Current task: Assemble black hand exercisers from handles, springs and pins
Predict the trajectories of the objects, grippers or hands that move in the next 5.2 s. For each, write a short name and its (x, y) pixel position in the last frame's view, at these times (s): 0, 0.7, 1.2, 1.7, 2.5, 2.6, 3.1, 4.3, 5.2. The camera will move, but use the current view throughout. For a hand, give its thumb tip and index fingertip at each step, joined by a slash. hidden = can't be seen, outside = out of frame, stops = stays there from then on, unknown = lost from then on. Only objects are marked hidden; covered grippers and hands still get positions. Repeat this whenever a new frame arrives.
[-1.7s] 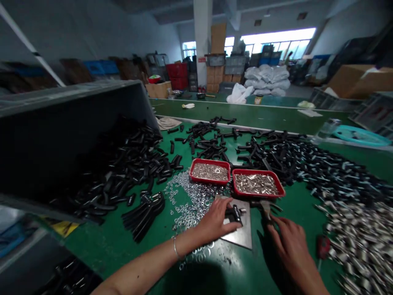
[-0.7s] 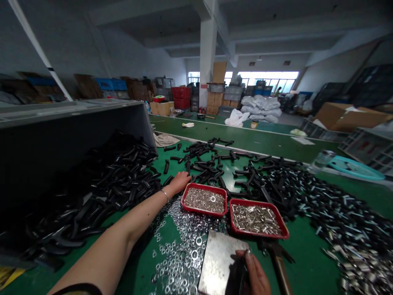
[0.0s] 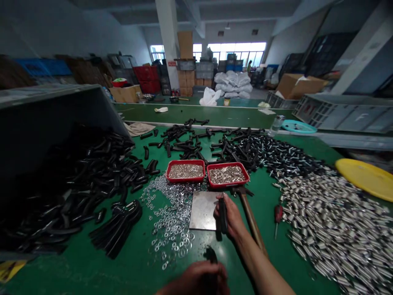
black handle with spring: (223, 215) (217, 218) (217, 220) (208, 238) (205, 222) (205, 222) (205, 222) (219, 223) (205, 221)
black hooked handle: (211, 256) (201, 216) (209, 193) (211, 208) (197, 210) (197, 210) (197, 210) (205, 202) (209, 202)
claw hammer with wooden handle: (251, 218) (251, 218) (251, 218) (251, 218) (251, 218) (251, 218) (251, 218) (251, 218) (245, 209)
left hand: (216, 263)/(224, 274) (212, 191)/(212, 199) (215, 193)/(213, 195) (218, 226)/(211, 212) (218, 175)/(217, 176) (218, 175)/(217, 176) (218, 175)/(218, 175) (211, 212)/(213, 212) (207, 207)/(206, 209)
right hand: (226, 195)/(219, 199) (220, 194)/(221, 201) (220, 193)/(221, 200) (214, 213)/(212, 215) (222, 173)/(222, 174) (223, 170)/(223, 172) (217, 197)/(218, 200) (215, 208)/(218, 211) (242, 217)/(238, 202)

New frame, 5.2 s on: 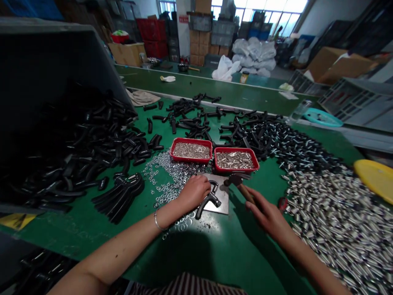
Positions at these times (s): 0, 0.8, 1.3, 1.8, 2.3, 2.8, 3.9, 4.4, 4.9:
black handle with spring: (206, 202) (209, 198) (212, 201) (205, 201) (207, 199) (205, 191) stops
black hooked handle: (212, 185) (207, 186) (209, 188) (217, 207) (219, 198) (216, 200) stops
claw hammer with wooden handle: (249, 197) (240, 197) (233, 202) (247, 207) stops
red-handled screwdriver: (282, 206) (282, 206) (282, 206) (285, 205) (286, 183) (230, 176) (231, 175) (224, 171) (230, 178)
left hand: (211, 190)/(209, 191) (209, 200)/(203, 174) (210, 200)/(206, 175) (199, 187)/(199, 180) (209, 196)/(207, 185) stops
right hand: (248, 205)/(244, 190) (242, 206)/(238, 186) (232, 209)/(225, 194) (277, 204)/(285, 207) (280, 191)/(281, 189) (224, 178)/(224, 178) (224, 180)/(224, 180) (231, 167)/(225, 169) (224, 182)/(225, 182)

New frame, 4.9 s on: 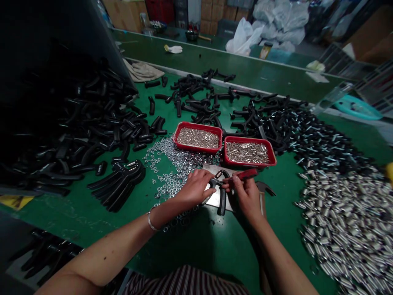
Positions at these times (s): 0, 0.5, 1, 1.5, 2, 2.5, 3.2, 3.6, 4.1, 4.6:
black handle with spring: (212, 185) (211, 187) (211, 193) (210, 191) (210, 191) (210, 191) (210, 191) (210, 191) (210, 195) (209, 200)
claw hammer with wooden handle: (263, 206) (263, 206) (263, 206) (263, 206) (263, 206) (263, 206) (263, 206) (263, 206) (263, 206) (278, 232)
red-handled screwdriver: (244, 175) (221, 177) (234, 170) (281, 184) (282, 194) stops
left hand: (215, 189)/(216, 178) (215, 190)/(215, 180) (215, 190)/(215, 179) (206, 166)/(208, 161) (190, 136)/(191, 136) (191, 137)/(190, 136) (212, 174)/(213, 173) (207, 174)/(209, 175) (218, 181)/(216, 181) (216, 186)/(217, 185)
right hand: (235, 178)/(235, 177) (220, 179)/(220, 178) (224, 179)/(223, 176) (280, 192)/(283, 196) (209, 144)/(209, 148) (204, 139)/(202, 139) (226, 172)/(224, 172) (224, 171)/(223, 171) (231, 176)/(229, 173) (261, 210)/(261, 203)

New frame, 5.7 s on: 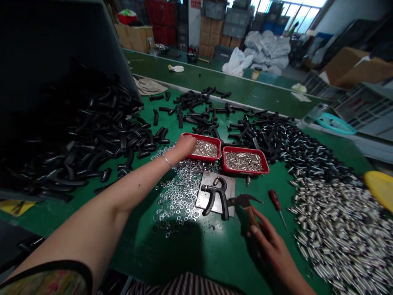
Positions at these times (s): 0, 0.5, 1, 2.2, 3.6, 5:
black hooked handle: (223, 200) (223, 200) (223, 200) (226, 200) (223, 191) (216, 195)
claw hammer with wooden handle: (256, 229) (262, 239) (256, 235) (275, 254) (270, 254) (245, 241)
left hand: (193, 145)/(194, 147) (193, 143)/(194, 144) (212, 176)/(213, 176) (220, 191)/(219, 190) (212, 187)/(211, 188) (210, 184)/(207, 186)
right hand: (255, 226)/(253, 209) (274, 200)/(277, 200) (260, 234)/(258, 225) (269, 237)/(261, 243) (267, 241)/(258, 245) (243, 229)/(237, 229)

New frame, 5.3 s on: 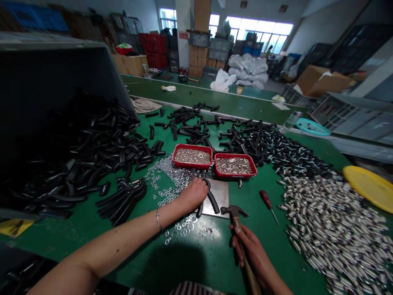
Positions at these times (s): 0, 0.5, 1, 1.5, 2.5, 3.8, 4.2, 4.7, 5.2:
black handle with spring: (200, 208) (201, 203) (202, 199) (203, 195) (206, 192) hidden hidden hidden hidden
black hooked handle: (212, 198) (215, 205) (212, 199) (211, 203) (210, 206) (214, 206) stops
red-handled screwdriver: (266, 200) (266, 200) (266, 200) (244, 179) (219, 180) (254, 188) stops
left hand: (204, 189)/(204, 191) (209, 193)/(209, 195) (206, 197)/(206, 198) (206, 201)/(206, 202) (207, 200)/(208, 200) (212, 193)/(211, 196) stops
right hand: (236, 226)/(232, 229) (237, 228)/(231, 229) (267, 207)/(271, 207) (238, 181)/(238, 182) (211, 191)/(212, 190) (248, 212)/(245, 207) (245, 219)/(238, 214) (229, 228)/(222, 225) (223, 231)/(216, 228)

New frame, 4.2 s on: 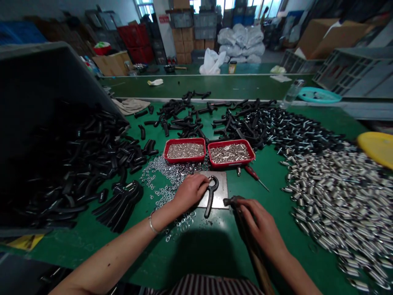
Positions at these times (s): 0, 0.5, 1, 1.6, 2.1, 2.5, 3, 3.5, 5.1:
claw hammer with wooden handle: (247, 232) (247, 232) (247, 232) (247, 232) (247, 232) (247, 232) (247, 232) (251, 236) (229, 181)
left hand: (207, 184)/(208, 185) (207, 184)/(206, 185) (209, 186)/(208, 186) (208, 187)/(208, 186) (205, 185)/(205, 184) (209, 186)/(207, 186) (209, 186)/(207, 189) (208, 189)/(209, 188) (197, 196)/(198, 196)
right hand: (242, 208)/(235, 204) (226, 220)/(219, 217) (221, 223)/(214, 220) (242, 231)/(238, 221) (244, 229)/(240, 219) (243, 226)/(240, 217) (242, 225)/(239, 217) (245, 225)/(244, 222) (230, 183)/(231, 185)

